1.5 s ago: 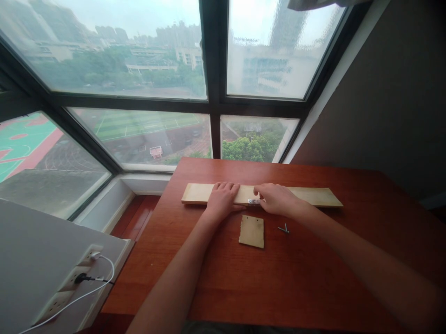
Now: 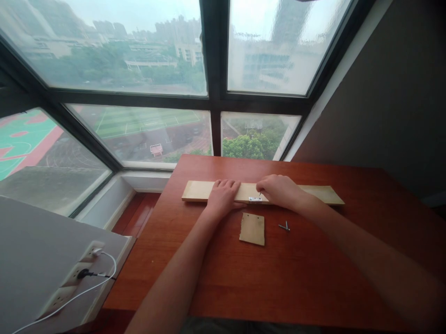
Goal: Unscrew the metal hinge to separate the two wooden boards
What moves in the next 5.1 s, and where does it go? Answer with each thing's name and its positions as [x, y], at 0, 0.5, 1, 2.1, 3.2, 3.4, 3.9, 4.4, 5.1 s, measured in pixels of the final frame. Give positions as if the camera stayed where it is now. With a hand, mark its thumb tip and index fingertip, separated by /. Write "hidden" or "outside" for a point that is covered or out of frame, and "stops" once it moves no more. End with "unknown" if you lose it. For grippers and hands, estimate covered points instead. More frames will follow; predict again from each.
yellow and black screwdriver: hidden hidden hidden [290, 176] [269, 175] [268, 174] [261, 176] stops
silver screw: [260, 196] [276, 213] [283, 222] stops
right hand: [263, 192]/[260, 195] [281, 210]/[277, 214] [289, 222]/[287, 226] [303, 155]/[298, 139] [274, 156]/[270, 144] [274, 154]/[269, 144] [261, 160]/[257, 153] [260, 165]/[257, 157] [260, 164]/[257, 159]

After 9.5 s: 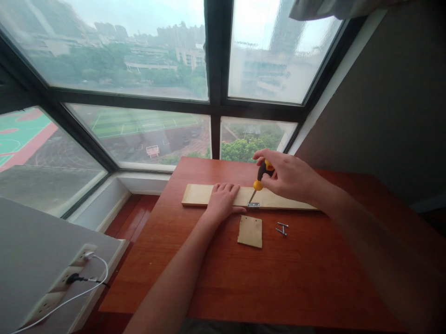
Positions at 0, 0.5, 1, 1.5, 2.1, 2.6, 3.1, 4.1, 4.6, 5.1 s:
yellow and black screwdriver: [259, 183] [259, 182] [261, 182] [261, 182] [261, 183] [261, 183] [275, 181] [282, 197] stops
metal hinge: [254, 204] [254, 204] [254, 204] [254, 204] [254, 204] [254, 204] [253, 207] [258, 216] stops
left hand: [246, 212]/[240, 189] [248, 211]/[240, 189] [248, 203]/[242, 190] [244, 198]/[244, 203] [246, 203]/[250, 204] [247, 203]/[249, 205] [249, 204]/[248, 204] [252, 207]/[249, 210] [252, 213]/[251, 215] [265, 228]/[264, 226]
right hand: [262, 174]/[255, 161] [261, 174]/[257, 161] [262, 174]/[259, 162] [260, 170]/[258, 156] [258, 166]/[260, 159] [257, 168]/[262, 166] [287, 170]/[283, 165] [299, 188]/[298, 191] stops

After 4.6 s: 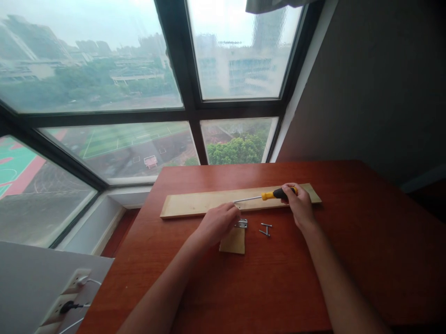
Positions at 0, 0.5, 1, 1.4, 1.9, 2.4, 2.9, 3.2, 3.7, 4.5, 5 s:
yellow and black screwdriver: [269, 196] [267, 195] [265, 184] [262, 195] stops
long wooden board: [241, 200] [241, 200] [241, 200] [241, 200] [241, 200] [241, 200] [242, 199] [215, 194] [181, 195] stops
left hand: [238, 218]/[237, 219] [252, 231]/[252, 229] [238, 216]/[239, 214] [238, 227]/[241, 223] [244, 223]/[244, 224] [249, 217]/[250, 218] [252, 204]/[246, 189] [229, 193]/[222, 183] [198, 191]/[190, 183] [238, 235]/[238, 218] [262, 220]/[260, 217]
right hand: [283, 185]/[283, 188] [281, 186]/[282, 188] [281, 189]/[272, 187] [270, 201]/[261, 195] [266, 199]/[261, 197] [266, 199]/[261, 197] [267, 196]/[263, 196] stops

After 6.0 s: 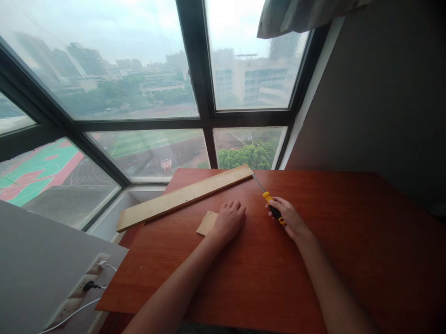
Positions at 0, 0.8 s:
yellow and black screwdriver: [268, 199] [232, 211]
small square wooden board: [208, 224] [155, 230]
left hand: [245, 215]/[243, 215] [197, 209]/[196, 212]
right hand: [268, 200]/[268, 202] [238, 222]/[234, 210]

